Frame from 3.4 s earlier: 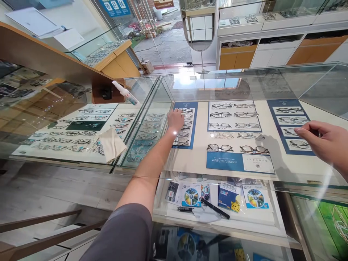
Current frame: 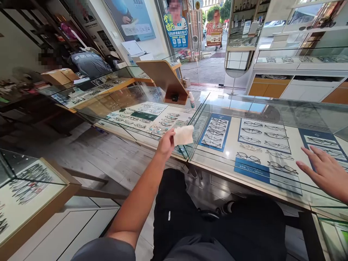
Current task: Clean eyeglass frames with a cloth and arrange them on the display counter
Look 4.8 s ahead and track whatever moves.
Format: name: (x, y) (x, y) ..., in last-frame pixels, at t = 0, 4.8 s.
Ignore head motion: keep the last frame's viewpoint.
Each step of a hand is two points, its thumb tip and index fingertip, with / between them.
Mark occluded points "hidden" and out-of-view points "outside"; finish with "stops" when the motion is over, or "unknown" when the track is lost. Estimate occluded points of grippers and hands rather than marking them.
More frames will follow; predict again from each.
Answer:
beige cleaning cloth: (184, 135) (223, 145)

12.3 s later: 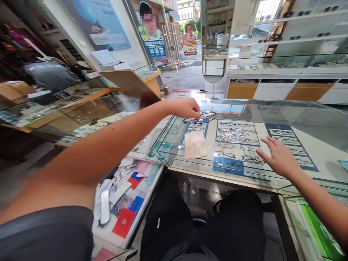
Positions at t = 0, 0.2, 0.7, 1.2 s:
black thin eyeglass frames: (200, 118) (229, 113) (234, 123) (232, 124)
left hand: (193, 112)/(191, 112) (222, 116)/(219, 118) (231, 123)/(228, 125) (226, 122)/(226, 123)

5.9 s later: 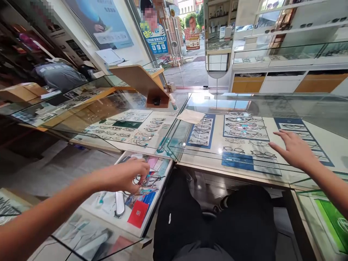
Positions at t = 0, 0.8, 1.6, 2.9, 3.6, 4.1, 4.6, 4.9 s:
dark eyeglass frames with teal tips: (148, 186) (242, 104) (238, 105) (239, 100) stops
left hand: (137, 188)/(139, 187) (238, 108)/(236, 106) (238, 100)/(234, 104) (239, 105)/(237, 108) (238, 117)/(236, 117) (237, 117)/(237, 117) (240, 132)/(229, 137) (223, 122)/(221, 122)

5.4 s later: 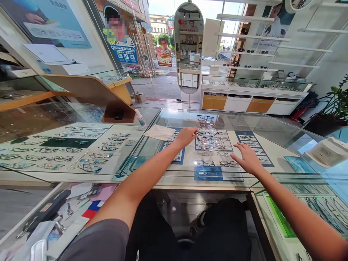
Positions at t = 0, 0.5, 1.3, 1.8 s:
black thin eyeglass frames: (207, 133) (205, 131) (197, 121) (198, 122)
left hand: (197, 136)/(197, 135) (196, 130)/(194, 131) (186, 122)/(185, 122) (189, 122)/(188, 120)
right hand: (231, 154)/(233, 146) (232, 153)/(234, 146) (209, 122)/(210, 122) (210, 125)/(212, 126)

